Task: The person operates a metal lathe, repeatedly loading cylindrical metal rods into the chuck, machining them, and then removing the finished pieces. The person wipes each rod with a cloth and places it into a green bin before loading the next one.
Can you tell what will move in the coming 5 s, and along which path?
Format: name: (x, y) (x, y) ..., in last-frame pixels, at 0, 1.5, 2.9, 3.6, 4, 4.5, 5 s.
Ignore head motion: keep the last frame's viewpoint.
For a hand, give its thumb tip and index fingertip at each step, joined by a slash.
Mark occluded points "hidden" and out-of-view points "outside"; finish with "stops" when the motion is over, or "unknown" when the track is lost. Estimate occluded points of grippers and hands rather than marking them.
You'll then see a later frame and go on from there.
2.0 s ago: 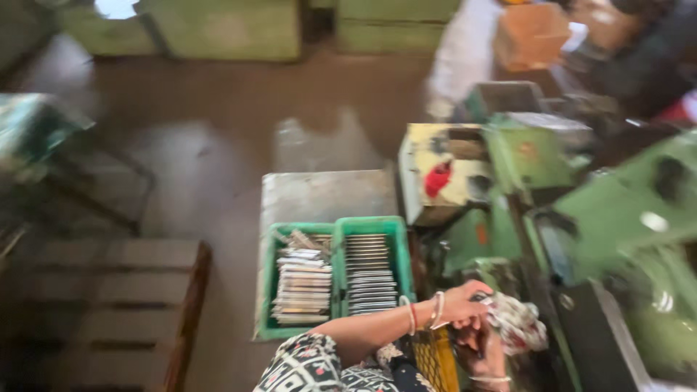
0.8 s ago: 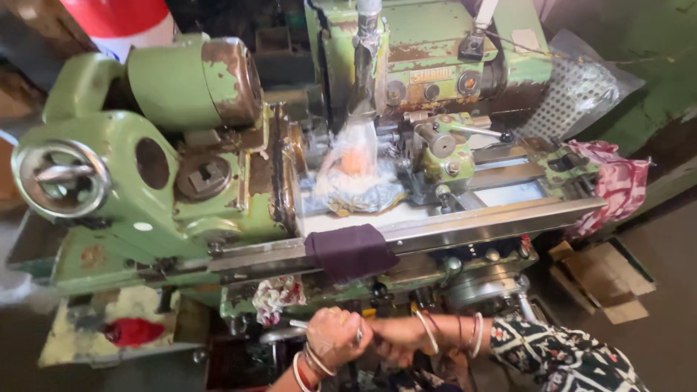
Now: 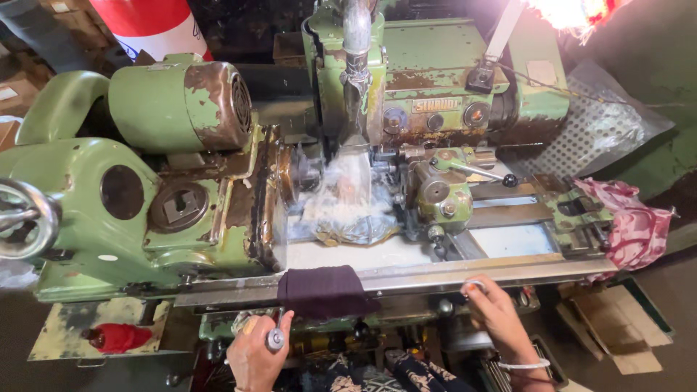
tailstock lever with black knob: (481, 173) (472, 174) (474, 175) (471, 173) (474, 171) (476, 173) (464, 184)
steel rod: (261, 333) (367, 183) (361, 181) (359, 176) (351, 183) (349, 183) (348, 177)
small metal clamp ring: (276, 340) (341, 167) (335, 167) (334, 167) (327, 177) stops
left hand: (289, 314)/(270, 338) (344, 158)/(347, 162) (340, 158)/(341, 164) (340, 157)/(344, 162) (330, 163)/(334, 169) (322, 161)/(329, 162) (321, 164)/(331, 163)
right hand: (470, 291)/(465, 294) (499, 181)/(498, 175) (498, 182)/(496, 177) (496, 181)/(491, 174) (499, 178)/(494, 175) (499, 177)/(495, 173) (484, 193)/(490, 197)

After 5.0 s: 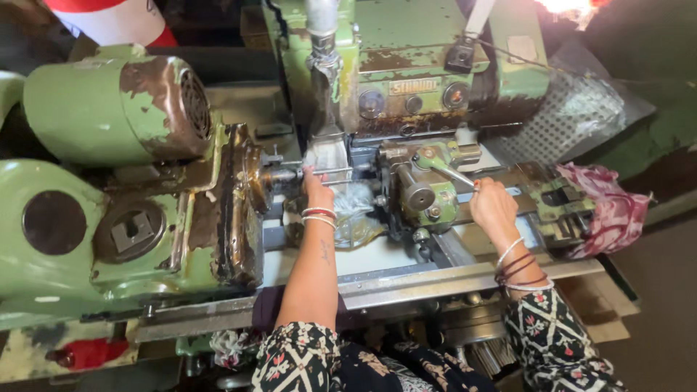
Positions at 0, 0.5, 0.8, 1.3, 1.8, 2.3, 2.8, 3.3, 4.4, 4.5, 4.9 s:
tailstock lever with black knob: (453, 175) (468, 172) stops
steel rod: (332, 183) (336, 181) (306, 202) (232, 256) outside outside outside hidden hidden hidden hidden
small metal clamp ring: hidden hidden hidden (222, 259) outside outside outside (282, 347) (217, 391) outside outside
left hand: (298, 159)/(310, 157) (303, 155)/(312, 156) (341, 164)/(343, 167) (242, 266)/(221, 256) outside outside outside outside outside outside outside
right hand: (476, 186)/(482, 190) (526, 184)/(519, 167) (595, 259)/(590, 259) (480, 318)/(489, 310) (268, 383)/outside outside outside (294, 349)/(294, 354) (209, 378)/(209, 389) (196, 387)/outside (191, 391)/outside

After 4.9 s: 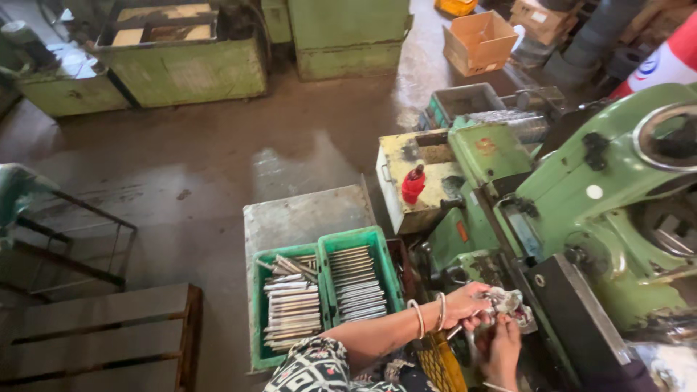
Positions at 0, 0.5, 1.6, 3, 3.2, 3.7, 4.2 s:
steel rod: (470, 317) (494, 333) hidden outside outside outside outside
small metal clamp ring: (492, 305) (505, 338) hidden outside outside outside outside
left hand: (492, 305)/(498, 296) (509, 352)/(510, 328) (496, 336)/(474, 329) outside outside outside outside
right hand: (501, 316)/(491, 315) (505, 347)/(493, 368) outside outside outside outside outside

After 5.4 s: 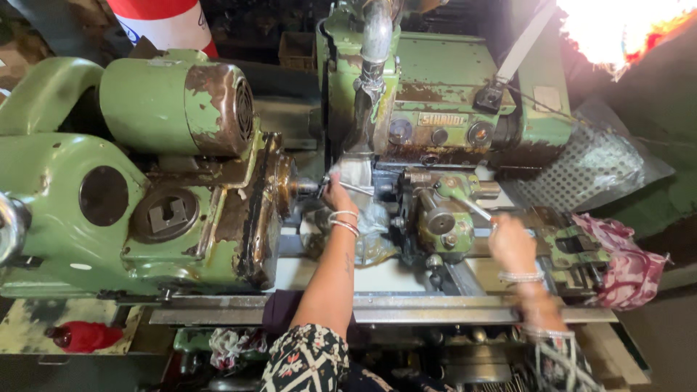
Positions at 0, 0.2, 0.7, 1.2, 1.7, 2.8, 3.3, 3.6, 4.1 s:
steel rod: hidden hidden hidden (352, 199) hidden hidden outside outside outside
left hand: (334, 167)/(340, 172) (333, 172)/(339, 178) (326, 172)/(333, 173) (328, 172)/(334, 172) (392, 212)/(379, 209) outside outside outside outside
right hand: (499, 223)/(500, 219) (501, 216)/(500, 214) (507, 205)/(502, 207) (511, 220)/(504, 207) (596, 327)/(585, 329) outside outside outside outside

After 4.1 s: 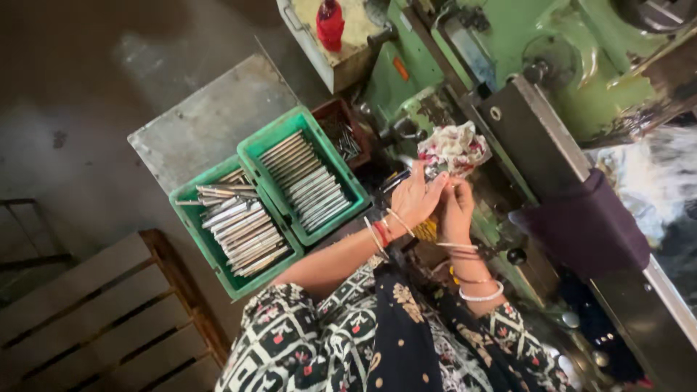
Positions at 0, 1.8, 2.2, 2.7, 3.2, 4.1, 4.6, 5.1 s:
steel rod: hidden (407, 149) (423, 188) (468, 216) (500, 241) (573, 212) outside outside
small metal clamp ring: (432, 172) (451, 171) (455, 158) (485, 228) (516, 276) (570, 224) outside outside
small metal hex key: hidden hidden hidden hidden (508, 270) outside outside hidden
left hand: (444, 182)/(427, 167) (419, 146)/(422, 132) (454, 165)/(455, 156) (495, 238)/(490, 218) (538, 285)/(519, 265) (606, 222)/(579, 221) outside outside
right hand: (450, 182)/(447, 183) (451, 162)/(439, 171) (466, 165)/(454, 170) (483, 228)/(474, 253) (515, 268)/(505, 278) outside outside outside

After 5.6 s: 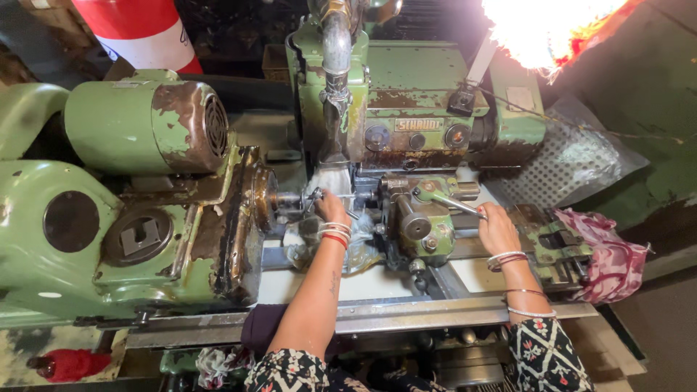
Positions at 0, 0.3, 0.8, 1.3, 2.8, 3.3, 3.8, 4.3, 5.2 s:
steel rod: hidden hidden hidden hidden (334, 207) (293, 235) (218, 284) outside outside
steel rod: (342, 209) (339, 208) (338, 205) (339, 203) (331, 197) (329, 199) (329, 199) hidden hidden
small metal clamp ring: hidden hidden hidden hidden hidden hidden (204, 288) outside outside
left hand: (321, 187)/(324, 192) (320, 184)/(322, 188) (318, 185)/(320, 188) (321, 183)/(323, 186) (307, 182)/(315, 184) (334, 186)/(337, 192) (216, 301)/(195, 290) outside outside
right hand: (483, 214)/(481, 211) (484, 215)/(480, 210) (482, 213)/(480, 209) (480, 210)/(479, 208) (479, 220)/(478, 215) (600, 318)/(600, 304) (484, 353)/(485, 344) outside outside

